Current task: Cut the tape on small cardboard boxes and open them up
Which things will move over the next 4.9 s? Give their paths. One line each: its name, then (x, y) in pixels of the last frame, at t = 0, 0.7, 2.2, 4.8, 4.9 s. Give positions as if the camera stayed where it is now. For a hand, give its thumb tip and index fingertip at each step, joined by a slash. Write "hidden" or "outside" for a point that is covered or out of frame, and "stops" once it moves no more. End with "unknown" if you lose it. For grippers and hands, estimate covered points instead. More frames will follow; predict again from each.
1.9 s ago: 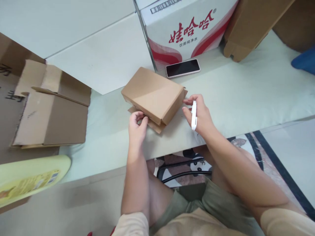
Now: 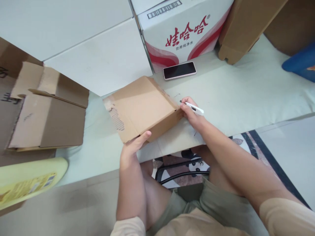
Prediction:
white utility knife: (193, 108) (199, 106) (210, 105) hidden hidden
small cardboard box with torn patch: (143, 110) (146, 106) (156, 121) hidden hidden
left hand: (148, 131)/(137, 113) (152, 128)/(143, 118) unknown
right hand: (180, 103)/(183, 105) (184, 100)/(188, 103) (190, 105)/(194, 103) unknown

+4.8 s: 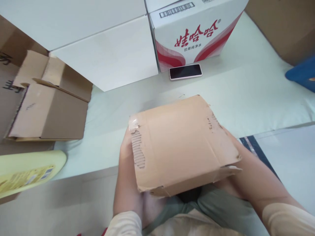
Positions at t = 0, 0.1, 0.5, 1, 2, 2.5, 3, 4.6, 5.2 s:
white utility knife: hidden hidden (218, 107) (220, 108) outside (283, 38) (195, 63) hidden (230, 149)
small cardboard box with torn patch: hidden hidden (170, 144) (151, 104) (290, 51) (264, 13) (248, 33) stops
small cardboard box with taped seam: (60, 75) (60, 75) (60, 75) (60, 75) (60, 75) (60, 75) (60, 75) hidden (172, 130)

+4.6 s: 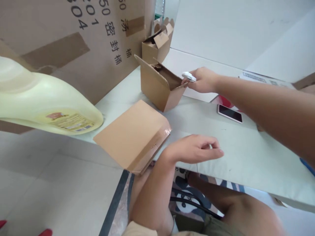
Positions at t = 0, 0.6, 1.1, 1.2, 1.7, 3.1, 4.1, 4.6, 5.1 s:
white utility knife: hidden outside (267, 163) (290, 174) (292, 167) outside (285, 179) (285, 182) (301, 186)
small cardboard box with taped seam: hidden (222, 150) (232, 149) (230, 153) (217, 149) (226, 125) (221, 125) stops
left hand: (230, 154)/(213, 156) (201, 123)/(204, 126) (232, 155)/(224, 131) (232, 150)/(221, 132) (241, 149)/(230, 134) (217, 134)/(208, 128) (234, 143)/(231, 134) stops

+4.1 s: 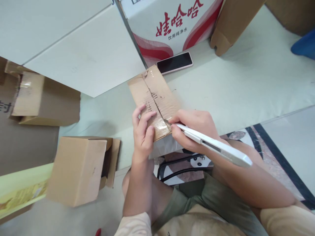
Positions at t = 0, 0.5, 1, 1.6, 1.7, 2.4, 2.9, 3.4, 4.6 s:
white utility knife: (209, 143) (208, 148) (221, 148) (225, 127) (222, 128) (223, 128) (223, 127) (222, 128) (249, 140)
small cardboard box with taped seam: (155, 102) (156, 102) (157, 102) (158, 102) (158, 102) (157, 100) (162, 94) (164, 94) (184, 109)
left hand: (153, 128)/(155, 114) (153, 127)/(156, 114) (153, 127)/(157, 114) (171, 138)/(157, 113) (174, 140)/(158, 112) (169, 137)/(152, 110) (160, 128)/(151, 109) unknown
right hand: (171, 124)/(171, 128) (173, 125)/(172, 130) (178, 129)/(180, 137) (181, 112)/(181, 115) (179, 113)/(178, 113) (180, 115)/(177, 115) (182, 115)/(178, 115) (180, 118)/(176, 118) (184, 132)/(185, 141)

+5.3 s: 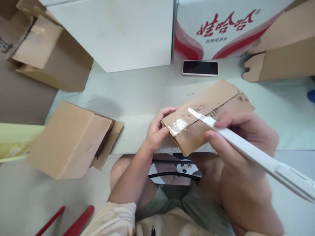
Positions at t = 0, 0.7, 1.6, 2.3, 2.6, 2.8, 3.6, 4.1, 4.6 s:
white utility knife: (251, 152) (252, 131) (233, 132) (244, 130) (246, 130) (246, 129) (244, 130) (247, 130) (248, 131)
small cardboard box with taped seam: (207, 117) (203, 127) stops
right hand: (204, 132)/(215, 131) (207, 123)/(213, 127) (189, 131)/(200, 134) (199, 125)/(211, 133) (204, 124)/(215, 131) (205, 124)/(216, 130) (200, 125)/(211, 132) (205, 123)/(216, 132) (206, 124)/(217, 133)

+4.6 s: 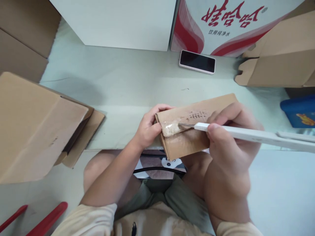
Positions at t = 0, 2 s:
white utility knife: (252, 136) (246, 144)
right hand: (206, 124)/(216, 135) (203, 128)/(209, 136)

